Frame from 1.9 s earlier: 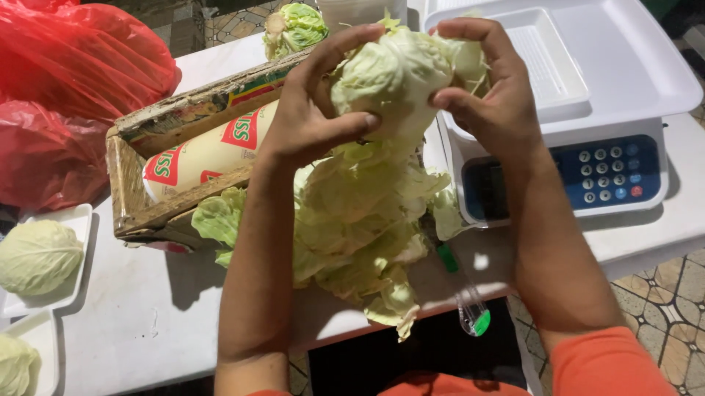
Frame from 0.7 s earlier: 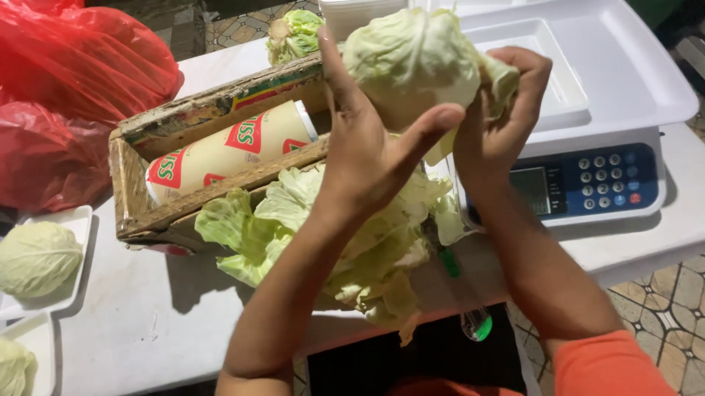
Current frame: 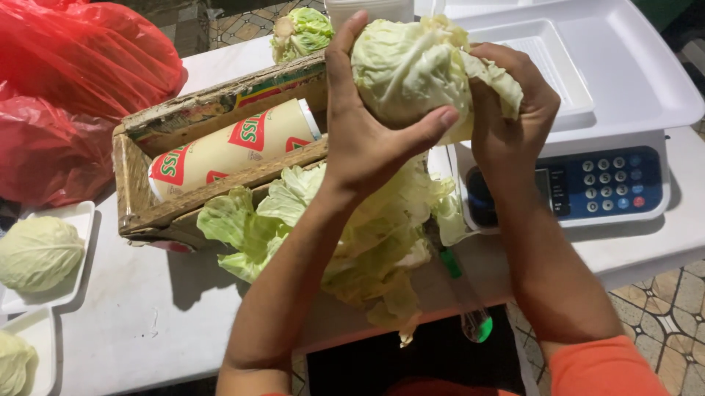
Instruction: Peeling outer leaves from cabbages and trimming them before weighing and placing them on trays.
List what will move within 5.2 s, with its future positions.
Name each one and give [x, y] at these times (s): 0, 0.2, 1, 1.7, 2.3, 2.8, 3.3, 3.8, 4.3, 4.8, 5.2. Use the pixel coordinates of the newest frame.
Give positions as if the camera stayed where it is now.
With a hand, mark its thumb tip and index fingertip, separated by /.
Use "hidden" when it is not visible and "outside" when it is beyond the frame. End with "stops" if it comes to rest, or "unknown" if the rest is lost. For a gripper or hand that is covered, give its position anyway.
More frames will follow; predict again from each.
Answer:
pale green cabbage head: [410, 73] [407, 75] [376, 63] [230, 47] [247, 102] [285, 168] [289, 169] [290, 171] [308, 185] [311, 200] [317, 208]
knife with clear and green handle: [454, 272] [454, 272] [454, 272] [454, 272] [454, 272] [454, 269] [522, 248] [464, 203] [358, 220] stops
outer cabbage leaf: [493, 84] [497, 84] [503, 96] [339, 200] [336, 212] hidden hidden hidden hidden hidden hidden
cabbage stem piece: hidden hidden [425, 22] hidden hidden [283, 118] [292, 123] [305, 124] [344, 148] [351, 163] [358, 173]
left hand: [450, 112]/[362, 15] [440, 114]/[369, 12] [315, 47]/[381, 22] [126, 57]/outside [142, 126]/[213, 55] [201, 193]/[287, 140] [215, 197]/[288, 149] [219, 199]/[282, 148] [258, 204]/[303, 159] [271, 224]/[308, 170] [287, 243]/[319, 180]
right hand: [474, 72]/[473, 55] [482, 74]/[477, 59] [510, 66]/[496, 49] [353, 274]/[314, 194] [359, 251]/[353, 154] [441, 277]/[454, 234] [521, 282]/[508, 204] [480, 241]/[457, 177] [390, 239]/[354, 138] [382, 227]/[349, 147] [384, 232]/[358, 162]

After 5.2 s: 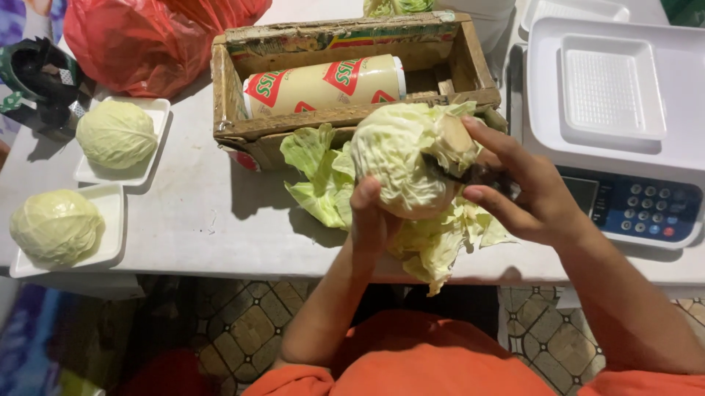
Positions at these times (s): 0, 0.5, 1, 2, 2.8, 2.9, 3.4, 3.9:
pale green cabbage head: [405, 160] [402, 167] [413, 167] [418, 196] [420, 189] [421, 188] [427, 200] [439, 199]
knife with clear and green handle: [465, 174] [471, 176] [479, 166] [489, 183] [493, 184] [493, 184] [501, 187] [539, 175]
cabbage stem piece: [454, 137] [454, 148] [454, 144] [454, 178] [461, 173] [461, 172] [455, 178] [505, 100]
left hand: [377, 181]/[408, 136] [392, 209]/[407, 153] [368, 173]/[416, 139] [370, 167]/[443, 162] [394, 224]/[401, 135] [390, 218]/[406, 135] [385, 202]/[440, 156] [408, 243]/[423, 132]
right hand: [470, 193]/[468, 127] [465, 189]/[464, 127] [471, 182]/[470, 136] [479, 204]/[457, 141] [484, 203]/[467, 153] [485, 204]/[469, 155] [487, 206]/[457, 152] [516, 129]/[496, 88]

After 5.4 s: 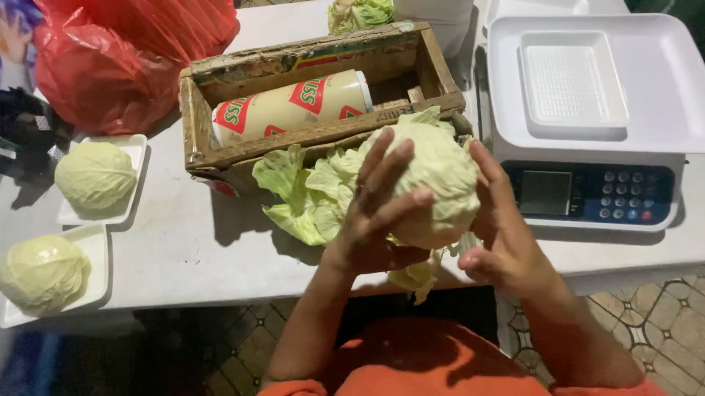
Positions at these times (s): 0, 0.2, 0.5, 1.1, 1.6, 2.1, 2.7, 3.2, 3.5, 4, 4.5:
pale green cabbage head: [427, 185] [449, 184] [460, 178] [459, 179] [469, 181] [477, 187] [490, 184] [488, 185] [495, 182] [531, 168] outside
left hand: [443, 259]/[430, 193] [456, 239]/[450, 191] [453, 254]/[428, 186] [428, 201]/[417, 189] [469, 211]/[484, 186] [464, 196]/[464, 198] [482, 207]/[477, 189] [468, 196]/[456, 201] [432, 146]/[428, 122] [437, 140]/[434, 130] [546, 158]/[532, 91]
right hand: [458, 261]/[478, 142] [447, 238]/[487, 139] [427, 237]/[502, 154] [432, 227]/[498, 153] [470, 229]/[485, 152] [501, 220]/[479, 158] [534, 189]/[480, 150] [548, 180]/[473, 146] [506, 233]/[506, 144] [587, 168]/[539, 132] outside/[697, 45]

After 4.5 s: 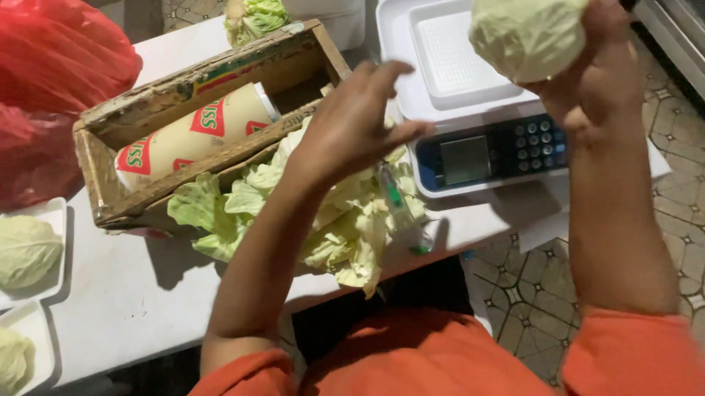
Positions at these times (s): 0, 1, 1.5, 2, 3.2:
pale green cabbage head: [529, 31] [468, 35] [472, 39] [472, 39] [462, 48]
left hand: [435, 133]/[410, 71] [469, 17]/[427, 7] [469, 11]/outside outside/[355, 32] [454, 3]/[396, 13]
right hand: [587, 3]/outside [491, 2]/[492, 46] outside/[515, 16] outside/[649, 38] outside

